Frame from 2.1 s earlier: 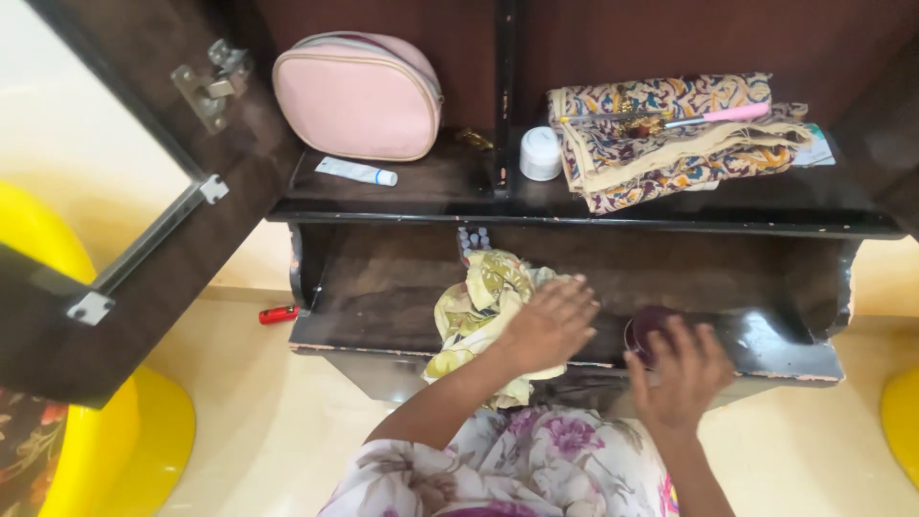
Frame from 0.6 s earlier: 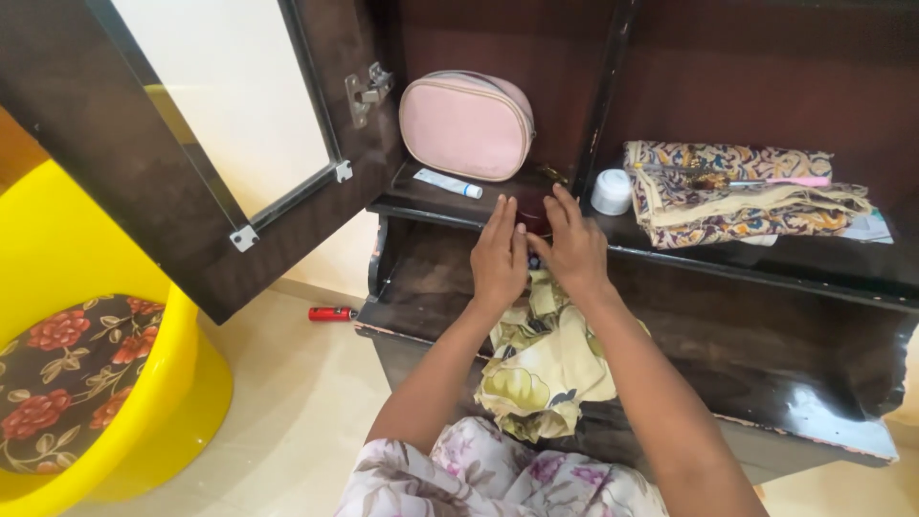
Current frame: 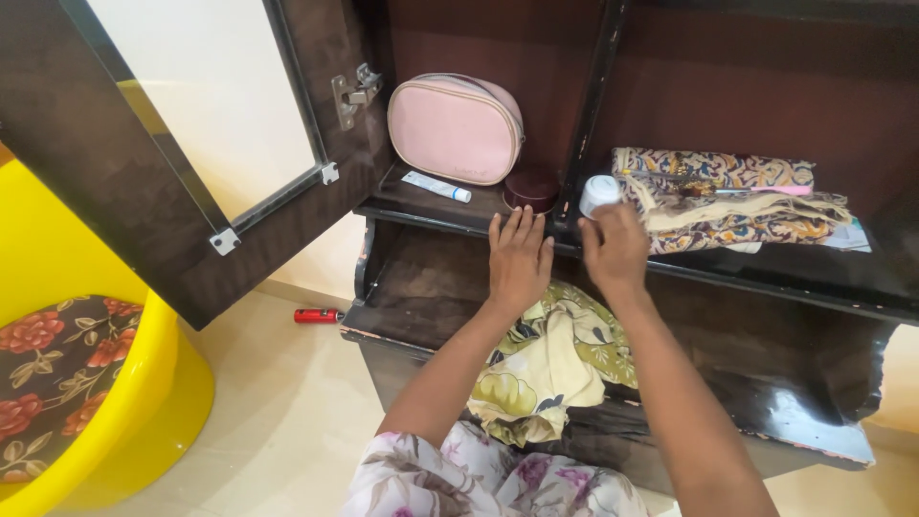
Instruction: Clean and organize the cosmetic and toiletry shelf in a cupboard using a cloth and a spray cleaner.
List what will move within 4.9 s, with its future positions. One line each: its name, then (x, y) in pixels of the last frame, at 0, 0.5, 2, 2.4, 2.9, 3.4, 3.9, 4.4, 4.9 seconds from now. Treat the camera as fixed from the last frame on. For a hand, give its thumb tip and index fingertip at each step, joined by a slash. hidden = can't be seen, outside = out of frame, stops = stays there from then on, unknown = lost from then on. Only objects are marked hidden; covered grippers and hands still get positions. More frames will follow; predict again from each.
small white jar: (600, 195) (591, 201) (539, 168) (555, 158) stops
folded paisley cloth: (721, 200) (721, 200) (721, 200) (721, 200) (736, 189) (735, 188) (727, 196) (744, 185) (756, 324)
left hand: (548, 240)/(538, 217) (553, 241)/(546, 216) (533, 202)/(514, 163) (563, 216)/(547, 179) (661, 231)/(633, 161) (672, 193)/(655, 151) (677, 193)/(659, 159) (676, 191)/(670, 146) (654, 353)/(653, 294)
right hand: (582, 223)/(591, 217) (581, 218)/(602, 186) (574, 209)/(575, 199) (643, 213)/(657, 197) (783, 201)/(852, 179) (773, 200)/(817, 183) (776, 208)/(803, 192) (794, 204)/(827, 185) (822, 367)/(868, 354)

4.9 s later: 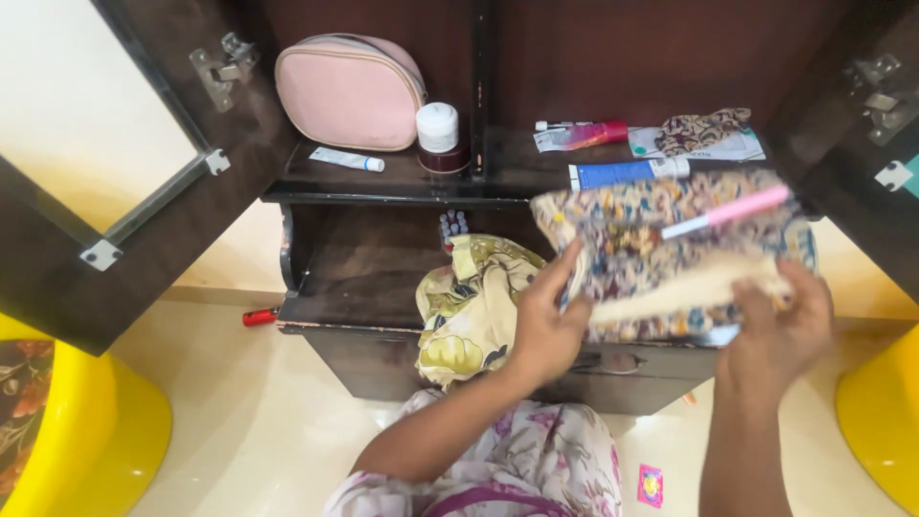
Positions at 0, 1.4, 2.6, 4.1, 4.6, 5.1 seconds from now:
folded paisley cloth: (675, 256) (662, 282) stops
blue tube with white cap: (626, 174) (626, 174) (598, 250) hidden hidden hidden
pink tube with pen and sachet: (586, 135) (586, 135) (600, 143) (632, 245) (584, 244) (545, 253)
white packet with fabric scrap: (696, 139) (696, 139) (696, 139) (696, 243) (651, 259) (660, 256)
left hand: (584, 299)/(576, 240) (588, 259)/(593, 238) (586, 164)/(587, 127) (592, 262)/(601, 231) (549, 254)/(557, 239) (580, 284)/(597, 241)
right hand: (737, 287)/(777, 268) (650, 231)/(669, 209) (612, 255)/(624, 245) (659, 282)/(645, 264) (597, 288)/(590, 265) (596, 293)/(598, 263)

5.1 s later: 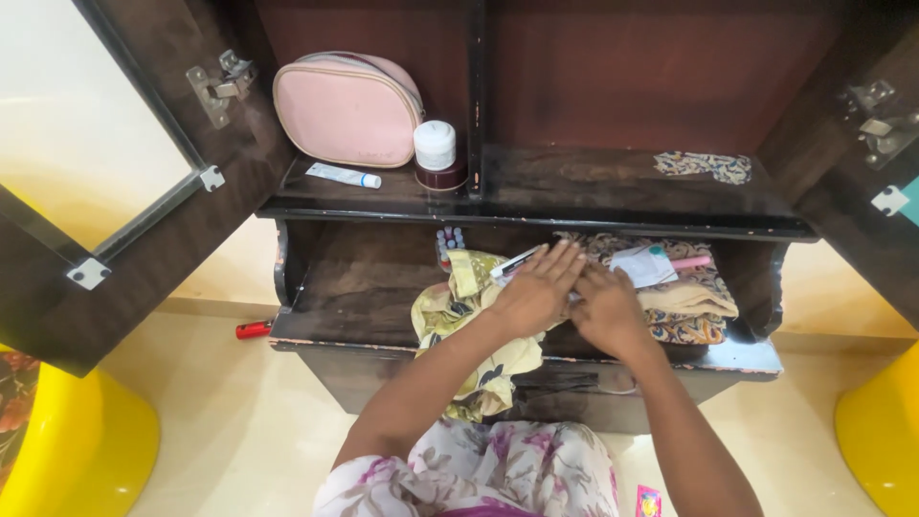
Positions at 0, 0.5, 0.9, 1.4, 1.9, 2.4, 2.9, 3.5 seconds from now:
pink tube with pen and sachet: (520, 264) (495, 263) stops
white packet with fabric scrap: (636, 269) (620, 260) stops
small paisley fabric strip: (702, 167) (675, 166) (654, 171) (621, 269) hidden hidden hidden hidden
left hand: (563, 298)/(577, 255) (628, 238)/(603, 177) (624, 231)/(609, 186) (580, 288)/(593, 248) (532, 326)/(536, 286) (525, 332)/(522, 295) stops
right hand: (578, 306)/(580, 277) (613, 185)/(621, 168) (634, 187)/(648, 188) (597, 302)/(597, 287) (586, 304)/(588, 293) (592, 302)/(590, 290) (586, 314)/(587, 302) (587, 311)/(590, 305)

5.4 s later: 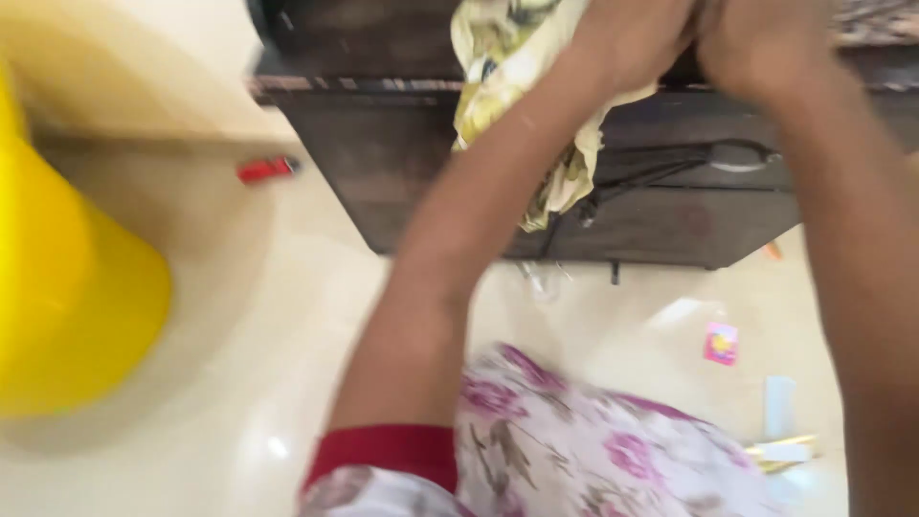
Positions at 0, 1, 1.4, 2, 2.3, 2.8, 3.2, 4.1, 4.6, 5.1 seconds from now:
clear spray bottle: (541, 280) (541, 280) (541, 280) (548, 276) (549, 275) (626, 313) (837, 76) outside outside outside
left hand: (684, 27)/(676, 7) (631, 171)/(667, 104) (591, 311)/(627, 286) (557, 329)/(567, 312) (555, 325)/(565, 309) (638, 284)/(648, 241) (893, 16)/outside outside outside outside
right hand: (699, 15)/(704, 17) (623, 183)/(619, 130) (583, 315)/(581, 277) (561, 338)/(566, 308) (564, 334)/(574, 300) (632, 295)/(655, 254) (792, 86)/outside outside outside outside

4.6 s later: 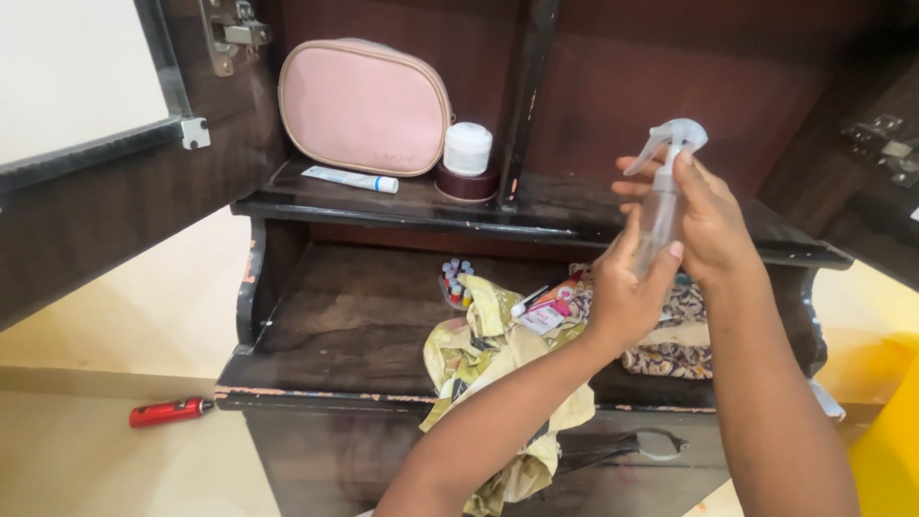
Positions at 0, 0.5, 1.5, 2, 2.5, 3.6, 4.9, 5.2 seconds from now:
clear spray bottle: (662, 201) (636, 234) (588, 292) (621, 274) (650, 208) outside outside outside
left hand: (678, 246)/(656, 202) (636, 298)/(623, 235) (622, 363)/(609, 286) (602, 362)/(600, 290) (591, 342)/(586, 263) (677, 314)/(624, 232) (724, 323)/(662, 234) (782, 334)/(729, 232)
right hand: (686, 149)/(654, 152) (680, 194)/(655, 202) (658, 242)/(631, 255) (657, 216)/(620, 220) (664, 165)/(617, 162) (646, 163)/(610, 183) (662, 199)/(626, 210) (734, 205)/(689, 211)

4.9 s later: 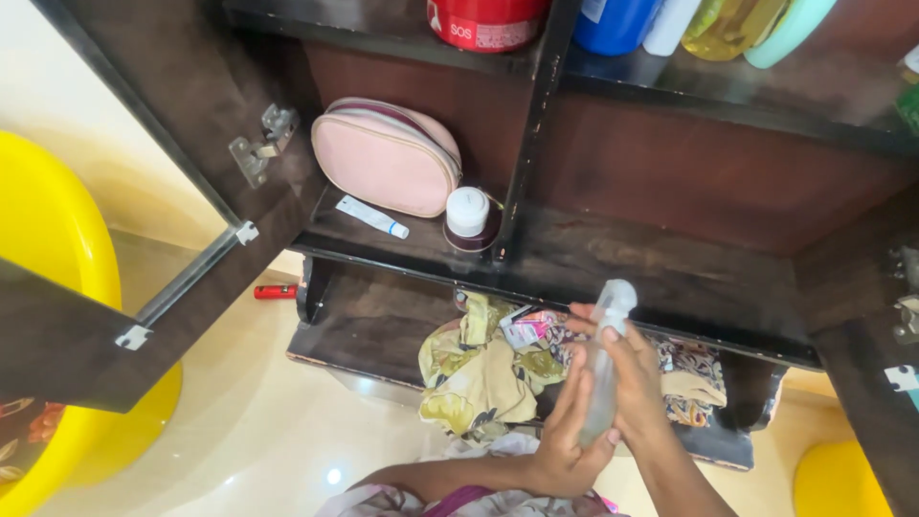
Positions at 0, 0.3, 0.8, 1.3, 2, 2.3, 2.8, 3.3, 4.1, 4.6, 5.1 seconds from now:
clear spray bottle: (603, 362) (648, 382) (711, 411) (723, 411) (822, 401) (819, 396) (706, 335) (651, 317) (671, 371) (766, 387) (785, 397)
left hand: (609, 429)/(583, 372) (640, 448)/(624, 388) (686, 470)/(689, 409) (692, 465)/(702, 404) (762, 440)/(794, 384) (762, 434)/(789, 380) (676, 395)/(688, 352) (641, 364)/(637, 319) (655, 417)/(649, 360) (731, 427)/(745, 359) (740, 430)/(760, 369)
right hand: (607, 330)/(587, 319) (655, 352)/(632, 334) (723, 383)/(708, 361) (737, 389)/(732, 373) (828, 383)/(850, 363) (821, 376)/(834, 357) (742, 330)/(675, 294) (675, 301)/(625, 280) (680, 363)/(664, 328) (763, 375)/(784, 348) (779, 382)/(806, 359)

